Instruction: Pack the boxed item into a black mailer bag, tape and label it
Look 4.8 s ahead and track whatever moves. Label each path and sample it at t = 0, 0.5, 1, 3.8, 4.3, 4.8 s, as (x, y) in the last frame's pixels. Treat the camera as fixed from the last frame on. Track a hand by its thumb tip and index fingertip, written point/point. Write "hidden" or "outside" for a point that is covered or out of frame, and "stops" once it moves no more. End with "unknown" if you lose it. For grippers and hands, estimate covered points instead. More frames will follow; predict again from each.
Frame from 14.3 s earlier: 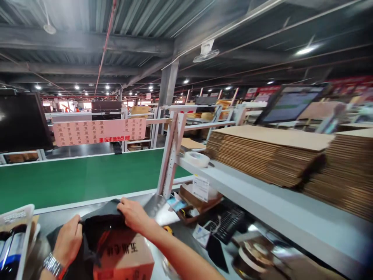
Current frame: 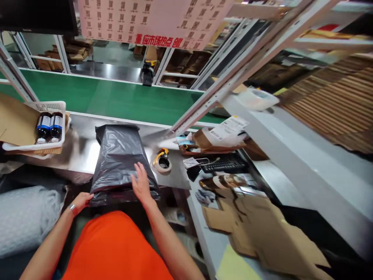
left hand: (96, 195)/(90, 202) (96, 194)/(94, 200) (96, 192)/(95, 195) unknown
right hand: (133, 176)/(134, 166) (139, 194)/(138, 198) (94, 197)/(94, 194) outside (150, 193)/(151, 191) (155, 192)/(156, 197)

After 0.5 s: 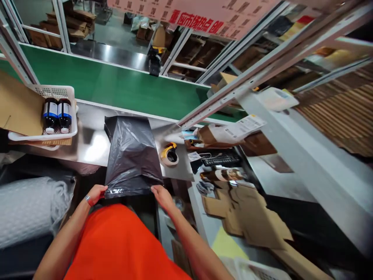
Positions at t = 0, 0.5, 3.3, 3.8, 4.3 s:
right hand: (151, 187)/(148, 189) (107, 190)/(106, 187) outside (163, 186)/(161, 183) (165, 184)/(166, 189)

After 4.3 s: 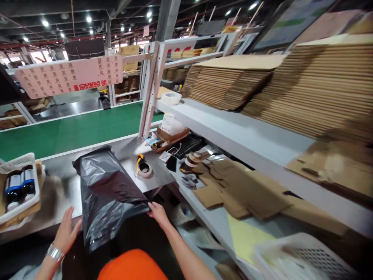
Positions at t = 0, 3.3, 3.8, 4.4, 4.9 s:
black plastic mailer bag: (108, 194) (103, 160) (110, 161) (118, 161) (114, 165)
right hand: (147, 204)/(149, 209) (116, 163)/(117, 165) unknown

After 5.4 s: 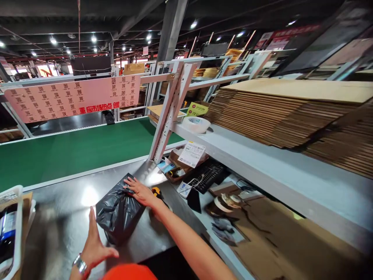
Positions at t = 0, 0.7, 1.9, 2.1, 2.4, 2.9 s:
black plastic mailer bag: (121, 208) (118, 213) (128, 213) (127, 212) (126, 211) (129, 214)
left hand: (111, 248)/(87, 205) (112, 210)/(117, 196) (113, 217)/(95, 202) (107, 218)/(95, 204) (106, 222)/(101, 201) (105, 216)/(108, 197)
right hand: (129, 194)/(121, 188) (135, 207)/(128, 196) (123, 208)/(125, 208) (123, 208)/(125, 209) (124, 210)/(125, 210) (119, 216)/(120, 217)

